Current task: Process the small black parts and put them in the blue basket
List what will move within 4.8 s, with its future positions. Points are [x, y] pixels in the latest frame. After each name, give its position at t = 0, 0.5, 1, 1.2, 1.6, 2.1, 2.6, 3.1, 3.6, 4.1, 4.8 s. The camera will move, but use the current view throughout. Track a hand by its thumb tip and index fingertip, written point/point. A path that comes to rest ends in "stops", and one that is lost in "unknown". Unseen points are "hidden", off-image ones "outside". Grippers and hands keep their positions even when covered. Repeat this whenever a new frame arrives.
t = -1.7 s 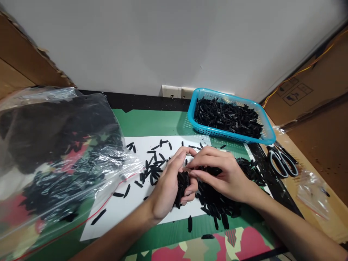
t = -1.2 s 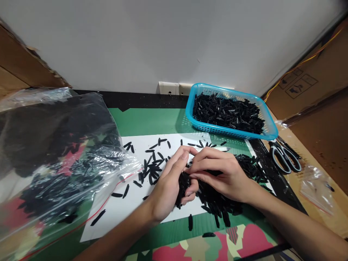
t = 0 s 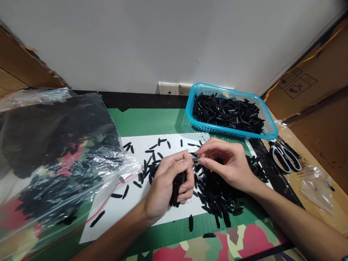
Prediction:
handful of small black parts: [178, 187] [178, 187] [176, 185] [175, 187] [174, 186] [181, 189] [174, 183] [177, 182] [174, 184] [178, 182] [170, 183]
small black part: hidden hidden hidden hidden hidden hidden [193, 158] [191, 154] [187, 163] [189, 159] [184, 164]
left hand: [192, 158]/[188, 172] [191, 157]/[187, 172] [189, 155]/[187, 170] [187, 156]/[187, 171] [182, 151]/[189, 168] [186, 152]/[194, 161] [182, 148]/[186, 168] [188, 152]/[187, 176] [185, 157]/[182, 184] [188, 155]/[187, 177] [181, 156]/[176, 181]
right hand: [200, 161]/[197, 156] [198, 164]/[197, 162] [208, 155]/[203, 153] [218, 129]/[216, 119] [203, 161]/[195, 158] [191, 172]/[183, 174] [201, 159]/[198, 159] [194, 158]/[192, 159] [192, 166]/[190, 164] [193, 162]/[190, 162] [188, 164]/[186, 167]

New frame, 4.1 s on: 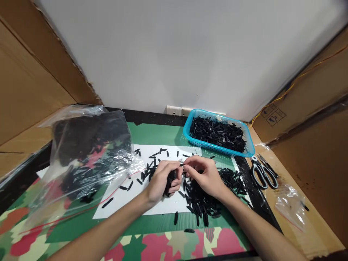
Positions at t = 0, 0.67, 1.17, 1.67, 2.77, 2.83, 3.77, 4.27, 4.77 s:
handful of small black parts: [171, 181] [165, 181] [167, 178] [170, 181] [172, 178] [171, 174] [161, 178] [163, 169] [163, 171]
small black part: [182, 165] [177, 168] [182, 164] [183, 166] [183, 164] [182, 162] [172, 164] [172, 159] [171, 157]
left hand: [181, 161]/[178, 178] [176, 162]/[170, 181] [180, 159]/[173, 173] [184, 163]/[176, 173] [182, 161]/[183, 172] [184, 160]/[186, 163] [171, 160]/[166, 169] [177, 156]/[178, 151] [178, 156]/[179, 151]
right hand: [184, 167]/[182, 167] [180, 168]/[178, 171] [183, 170]/[183, 170] [186, 170]/[185, 167] [187, 170]/[182, 166] [187, 169]/[182, 166] [176, 167]/[172, 168] [178, 167]/[171, 165] [177, 168]/[169, 164]

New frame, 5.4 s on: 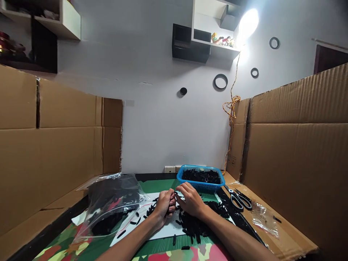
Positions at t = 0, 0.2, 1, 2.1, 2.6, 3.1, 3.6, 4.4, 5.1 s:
handful of small black parts: [167, 207] [167, 207] [167, 206] [173, 203] [172, 202] [172, 202] [172, 202] [175, 209] [175, 208]
left hand: [178, 185]/[172, 197] [178, 185]/[171, 197] [178, 188]/[171, 198] [181, 191]/[176, 198] [180, 190]/[175, 197] [180, 190]/[175, 197] [180, 190]/[175, 196] [181, 189]/[180, 202] [185, 193]/[180, 201]
right hand: [176, 195]/[174, 194] [177, 194]/[174, 195] [177, 192]/[177, 195] [182, 192]/[183, 194] [182, 192]/[183, 195] [181, 193]/[182, 194] [183, 191]/[184, 194] [178, 202]/[176, 200] [182, 198]/[180, 200]

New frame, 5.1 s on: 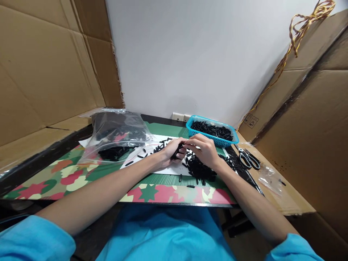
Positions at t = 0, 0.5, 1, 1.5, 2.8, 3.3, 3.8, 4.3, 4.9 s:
small black part: [183, 144] [187, 138] [189, 137] [187, 136] hidden hidden hidden hidden hidden
left hand: [189, 141]/[182, 148] [186, 136]/[181, 142] [189, 136]/[183, 141] [187, 134]/[182, 140] [183, 137]/[187, 141] [184, 138]/[180, 144] stops
right hand: [186, 145]/[183, 146] [189, 136]/[189, 141] [190, 136]/[190, 141] [189, 138]/[188, 135] [179, 149]/[178, 148] [184, 143]/[183, 145] [189, 137]/[190, 140] stops

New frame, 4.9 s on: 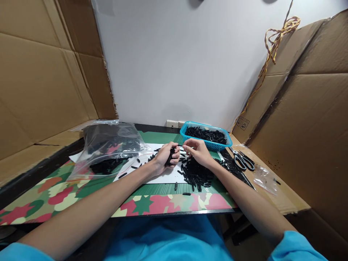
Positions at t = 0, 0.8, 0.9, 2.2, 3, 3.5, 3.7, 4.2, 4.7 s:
small black part: hidden hidden [178, 146] [181, 144] [182, 144] [182, 145] [182, 145] [181, 146] [203, 135]
right hand: [182, 145]/[183, 148] [174, 151]/[173, 153] [179, 147]/[178, 148] [183, 146]/[183, 147] [184, 144]/[184, 148] [183, 145]/[184, 148] [183, 145]/[183, 148] [183, 144]/[182, 150] [200, 132]/[199, 134]

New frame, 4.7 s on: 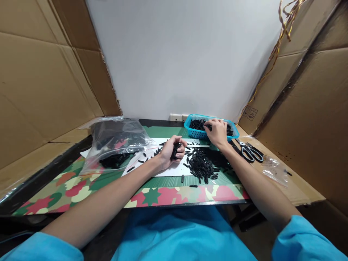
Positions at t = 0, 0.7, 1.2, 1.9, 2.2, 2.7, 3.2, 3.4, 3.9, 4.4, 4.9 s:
small black part: hidden hidden [184, 138] [185, 137] [185, 137] [185, 138] [185, 138] [185, 138] [201, 124] hidden hidden
right hand: [204, 123]/[203, 125] [181, 141]/[182, 144] [184, 136]/[186, 140] [187, 135]/[188, 138] [187, 136]/[188, 139] [186, 136]/[189, 141] [186, 137]/[187, 140] [186, 136]/[187, 140] [197, 122]/[199, 125] [181, 145]/[183, 146] [186, 141]/[187, 144]

